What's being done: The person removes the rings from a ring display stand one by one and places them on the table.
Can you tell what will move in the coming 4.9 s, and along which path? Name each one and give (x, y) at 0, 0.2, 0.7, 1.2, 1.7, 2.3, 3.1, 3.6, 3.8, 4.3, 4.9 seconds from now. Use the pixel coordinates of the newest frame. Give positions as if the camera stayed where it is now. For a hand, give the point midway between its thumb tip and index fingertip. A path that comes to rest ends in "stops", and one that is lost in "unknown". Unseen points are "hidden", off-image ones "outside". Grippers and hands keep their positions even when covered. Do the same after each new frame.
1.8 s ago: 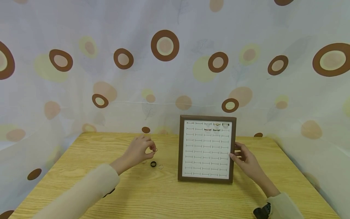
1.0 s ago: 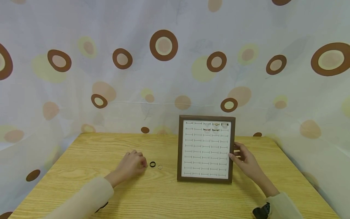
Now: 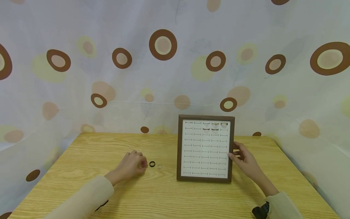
left hand: (151, 165) (152, 162) (164, 151) (182, 141) (195, 135) (206, 130) stops

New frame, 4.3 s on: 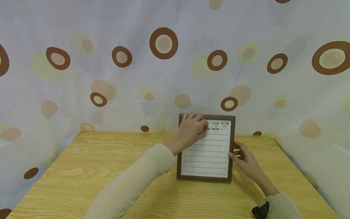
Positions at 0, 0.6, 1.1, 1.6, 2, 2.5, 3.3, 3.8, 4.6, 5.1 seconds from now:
reddish ring: (207, 129) (207, 129) (206, 129) (190, 130) (173, 133) (160, 146) (152, 155) stops
left hand: (209, 128) (209, 128) (207, 128) (192, 130) (176, 134) (164, 146) (157, 155) (156, 156) (159, 148) (171, 139)

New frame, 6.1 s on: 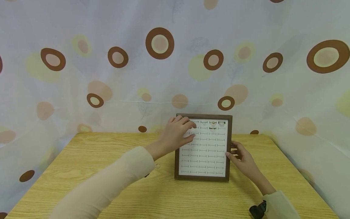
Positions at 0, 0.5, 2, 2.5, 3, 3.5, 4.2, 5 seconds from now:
small silver ring: (204, 123) (204, 123) (205, 123) (204, 122) (202, 125) (181, 133) (144, 154) (132, 161)
left hand: (198, 131) (205, 124) (207, 121) (207, 121) (205, 124) (185, 132) (150, 153) (139, 161)

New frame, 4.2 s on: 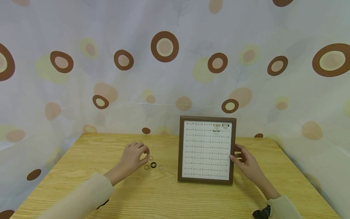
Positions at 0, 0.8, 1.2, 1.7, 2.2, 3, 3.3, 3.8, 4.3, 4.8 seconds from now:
small silver ring: (148, 155) (136, 162) (136, 163) (136, 163) hidden hidden hidden hidden (136, 164) (136, 164)
left hand: (154, 154) (142, 162) (142, 163) (143, 162) (150, 155) (176, 147) (186, 146) (203, 140) (214, 133) (218, 131)

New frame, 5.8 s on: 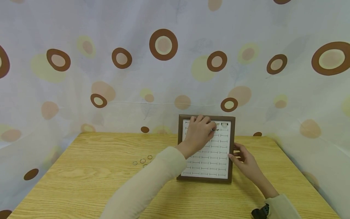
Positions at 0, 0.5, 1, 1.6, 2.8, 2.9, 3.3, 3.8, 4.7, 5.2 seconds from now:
dark gold ring: (215, 130) (216, 130) (216, 129) (216, 130) (177, 138) (173, 140) (163, 149) (159, 157) stops
left hand: (217, 129) (217, 129) (217, 129) (217, 129) (179, 139) (176, 141) (167, 149) (164, 156) stops

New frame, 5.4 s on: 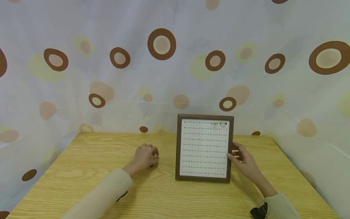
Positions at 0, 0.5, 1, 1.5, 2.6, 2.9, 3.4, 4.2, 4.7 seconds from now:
left hand: (163, 155) (169, 146) (179, 139) (193, 138) (215, 124) stops

